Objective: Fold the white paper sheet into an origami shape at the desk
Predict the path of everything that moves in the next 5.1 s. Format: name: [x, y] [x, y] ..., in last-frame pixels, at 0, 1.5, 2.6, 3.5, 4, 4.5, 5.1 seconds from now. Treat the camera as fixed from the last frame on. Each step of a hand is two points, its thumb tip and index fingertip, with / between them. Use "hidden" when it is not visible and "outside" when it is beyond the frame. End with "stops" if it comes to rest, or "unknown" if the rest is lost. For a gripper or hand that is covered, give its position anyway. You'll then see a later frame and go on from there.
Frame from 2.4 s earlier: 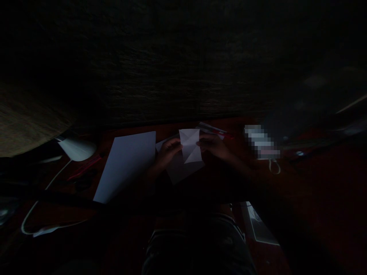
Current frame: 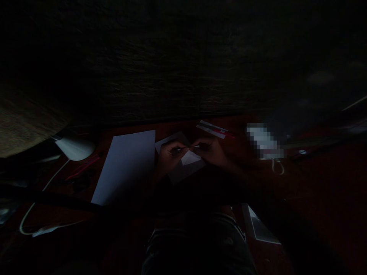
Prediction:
small creased white paper: [191, 156] [193, 154] [190, 156] [193, 159] [193, 159] [191, 155] [189, 145]
left hand: [189, 148]/[188, 150] [185, 145]/[179, 149] [187, 147]/[182, 151] [186, 154]/[188, 155] [184, 151]/[188, 150] [180, 150]/[182, 145] [188, 152]/[188, 148]
right hand: [189, 149]/[189, 150] [193, 142]/[198, 146] [191, 145]/[194, 148] [200, 148]/[195, 149] [200, 153]/[193, 153] [195, 153]/[193, 154] [191, 155]/[189, 150]

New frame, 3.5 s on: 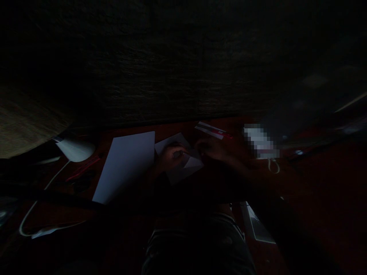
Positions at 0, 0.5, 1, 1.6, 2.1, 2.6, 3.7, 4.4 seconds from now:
small creased white paper: [192, 159] [192, 159] [190, 156] [188, 146] [185, 148] stops
left hand: [185, 154]/[188, 155] [183, 152]/[187, 151] [179, 151]/[181, 146] [187, 152]/[187, 149] [182, 147]/[180, 150] [183, 150]/[182, 149] unknown
right hand: [199, 148]/[194, 149] [198, 153]/[192, 153] [194, 153]/[192, 154] [190, 155]/[188, 150] [192, 151]/[194, 149] [191, 148]/[194, 151] [191, 152]/[189, 154] [191, 155]/[188, 154]

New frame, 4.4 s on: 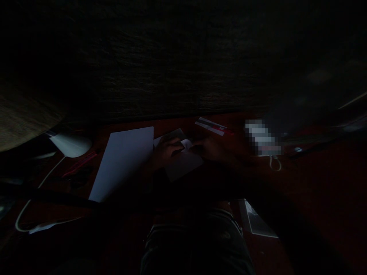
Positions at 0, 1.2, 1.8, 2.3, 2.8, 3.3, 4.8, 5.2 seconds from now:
small creased white paper: [186, 145] [189, 147] [189, 147] [188, 149] [186, 149] [187, 150] [188, 152] [190, 151]
right hand: [190, 151]/[187, 151] [194, 151]/[189, 150] [192, 148]/[186, 145] [193, 148]/[184, 148] [192, 149]/[184, 150] [193, 151]/[185, 150] [197, 151]/[189, 150] [199, 148]/[191, 147]

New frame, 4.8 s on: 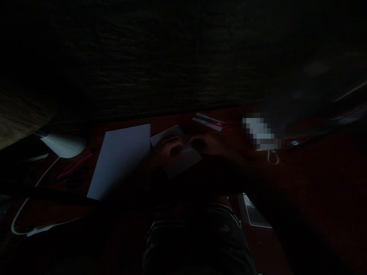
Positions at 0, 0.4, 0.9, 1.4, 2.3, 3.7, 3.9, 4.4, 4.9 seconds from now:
right hand: [195, 147]/[187, 146] [197, 144]/[189, 144] [196, 144]/[191, 143] [195, 142]/[193, 140] [193, 146]/[192, 147] [194, 152]/[188, 144] stops

